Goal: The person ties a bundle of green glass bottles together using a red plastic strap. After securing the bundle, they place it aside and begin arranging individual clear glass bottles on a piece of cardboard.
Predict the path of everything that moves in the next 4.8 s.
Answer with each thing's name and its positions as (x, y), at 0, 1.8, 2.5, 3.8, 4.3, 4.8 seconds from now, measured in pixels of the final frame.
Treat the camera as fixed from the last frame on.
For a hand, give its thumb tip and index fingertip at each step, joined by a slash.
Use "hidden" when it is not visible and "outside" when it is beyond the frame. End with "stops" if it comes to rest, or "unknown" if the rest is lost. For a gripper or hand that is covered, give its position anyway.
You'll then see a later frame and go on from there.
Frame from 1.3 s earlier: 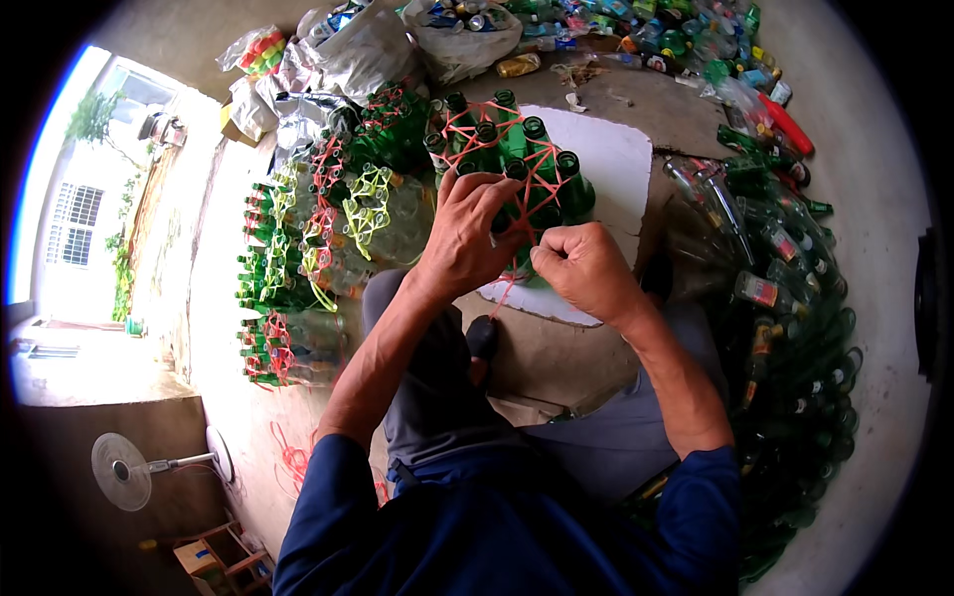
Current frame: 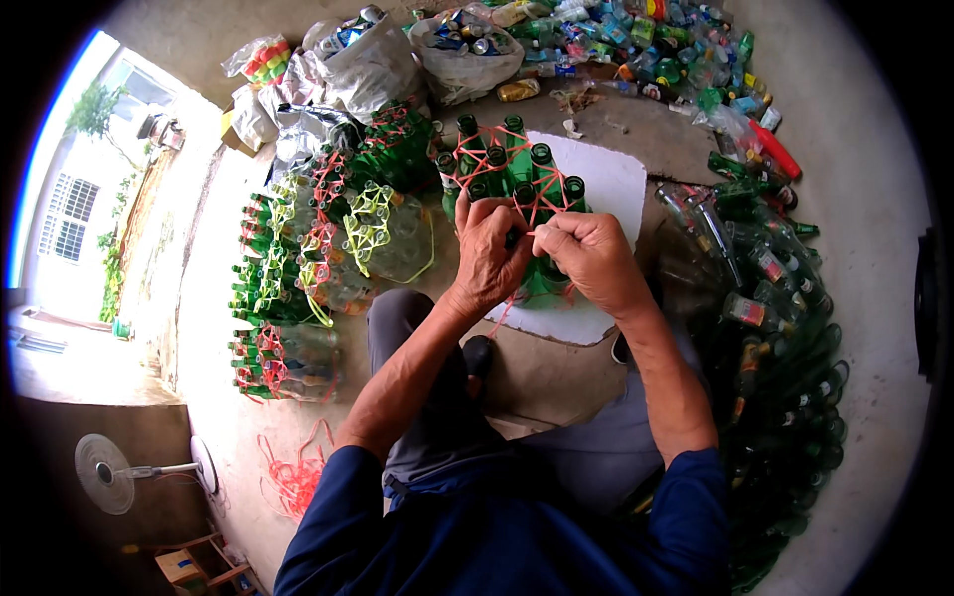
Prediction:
red plastic strap: (528, 223) (553, 223) (549, 218) (551, 222) (540, 220) (535, 229)
left hand: (535, 238)/(523, 227) (551, 242)/(548, 233) (541, 236)/(536, 231) (537, 234)/(529, 225) stops
right hand: (539, 230)/(544, 256) (573, 218)/(576, 208) (578, 231)/(585, 219) (590, 252)/(597, 229) (533, 214)/(544, 228) (529, 255)/(538, 270)

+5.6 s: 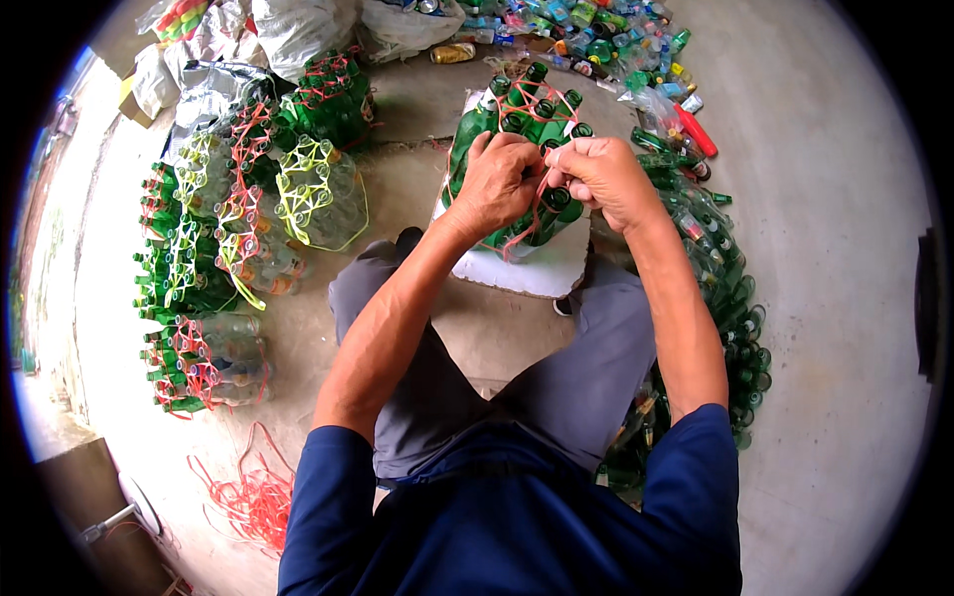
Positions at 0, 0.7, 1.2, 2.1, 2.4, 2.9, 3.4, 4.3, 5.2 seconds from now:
left hand: (538, 180)/(532, 175) (539, 185)/(532, 174) (550, 184)/(532, 173) (530, 182)/(524, 171) (525, 182)/(522, 171) (521, 184)/(523, 176) (517, 186)/(524, 172) (525, 180)/(517, 164) (529, 176)/(526, 161)
right hand: (551, 153)/(557, 172) (564, 160)/(560, 173) (559, 163)/(558, 172) (555, 175)/(541, 166) (555, 179)/(539, 169) (535, 191)/(535, 173) (535, 193)/(546, 167) (535, 193)/(548, 179) (538, 189)/(545, 184)

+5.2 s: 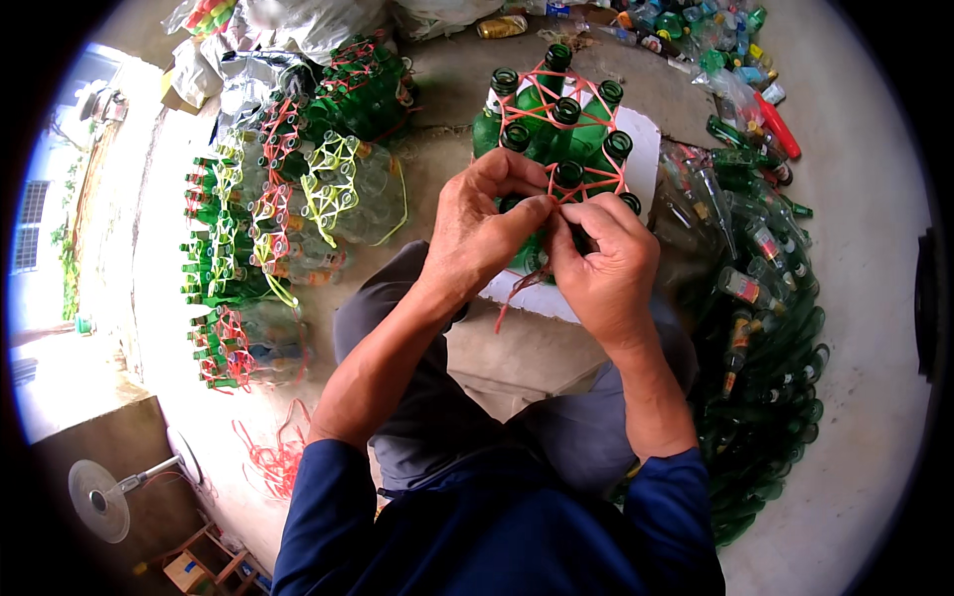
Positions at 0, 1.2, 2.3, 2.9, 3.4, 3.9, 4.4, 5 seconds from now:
red plastic strap: (553, 203) (562, 197) (551, 219) (553, 216) (550, 217) (568, 213) (575, 195) (578, 183)
left hand: (544, 203)/(543, 181) (552, 194)/(563, 172) (555, 198)/(562, 185) (550, 191)/(561, 185) (547, 178)/(561, 171) (542, 235)/(568, 214) (547, 213)/(550, 196) (562, 173)/(568, 162)
right hand: (555, 220)/(562, 215) (573, 207)/(574, 212) (533, 298)/(536, 302) (517, 283)/(522, 280) (508, 285)/(515, 280) (503, 286)/(511, 280) (493, 285)/(502, 277) (510, 274)/(513, 272)

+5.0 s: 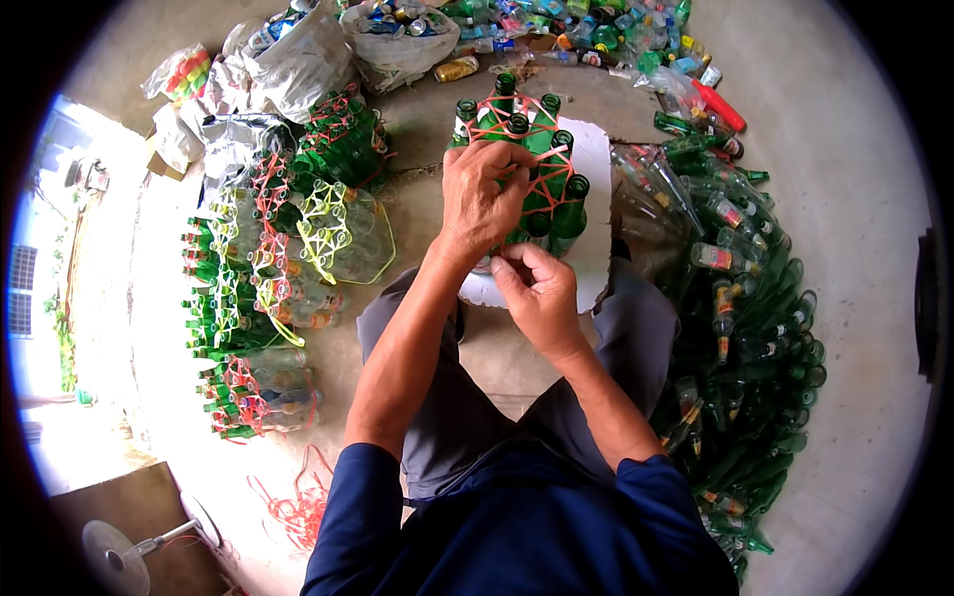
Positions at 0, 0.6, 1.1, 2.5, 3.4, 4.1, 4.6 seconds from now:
red plastic strap: (537, 179) (529, 185) (530, 183) (523, 187) (527, 176) (514, 196) (522, 199)
left hand: (523, 174)/(526, 165) (519, 171)/(520, 162) (521, 167)/(518, 162) (523, 171)/(520, 159) (530, 153)/(531, 145) (483, 145)/(504, 158) (498, 169)/(494, 171)
right hand: (495, 263)/(497, 263) (505, 258)/(506, 280) (477, 272)/(483, 279) (543, 305)/(537, 274) (532, 180)/(522, 183) (542, 174)/(536, 181) (558, 192)/(564, 200)

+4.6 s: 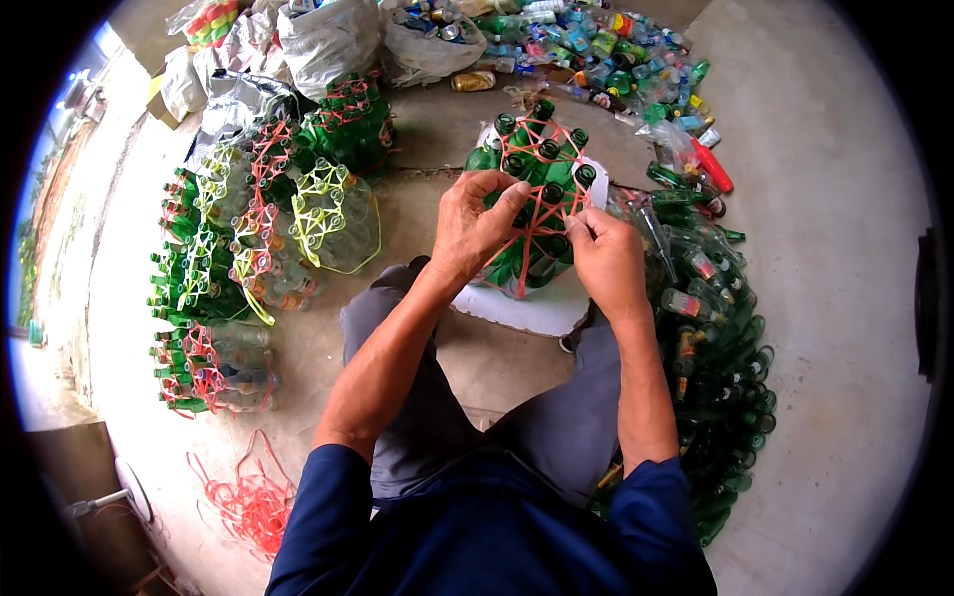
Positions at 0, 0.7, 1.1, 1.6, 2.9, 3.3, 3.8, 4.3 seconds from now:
left hand: (524, 186)/(515, 187) (519, 198)/(516, 198) (532, 213)/(526, 199) (531, 218)/(532, 178) (525, 209)/(537, 188) (508, 197)/(520, 176) (498, 145)/(497, 137) (530, 137)/(529, 133)
right hand: (571, 219)/(574, 227) (572, 221)/(574, 223) (578, 230)/(582, 238) (565, 218)/(567, 227) (553, 213)/(559, 228) (546, 221)/(554, 217) (542, 248)/(563, 235) (519, 281)/(534, 280)

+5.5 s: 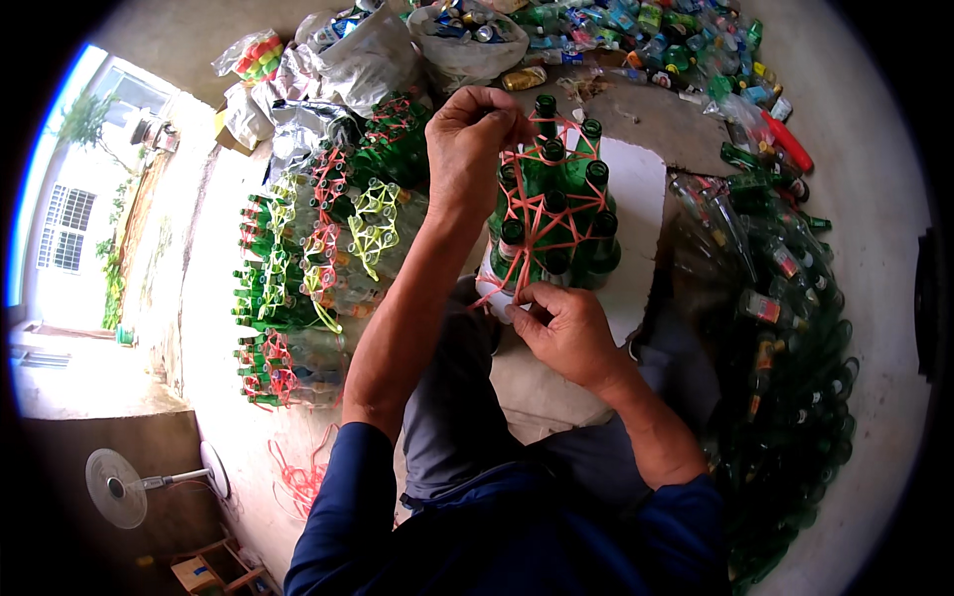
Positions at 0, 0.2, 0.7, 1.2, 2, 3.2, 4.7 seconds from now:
red plastic strap: (528, 231) (529, 229) (534, 222) (543, 214) (549, 200) (546, 191) (541, 196)
left hand: (509, 111)/(514, 103) (482, 145)/(486, 118) (523, 243)/(505, 215) (534, 235)/(513, 210) (542, 230)/(519, 206) (538, 221)/(513, 198) (565, 222)/(557, 162)
right hand: (513, 310)/(517, 305) (514, 310)/(517, 302) (520, 307)/(524, 298) (541, 290)/(552, 300) (611, 247)/(610, 249) (631, 229)/(641, 231) (622, 250)/(639, 261)

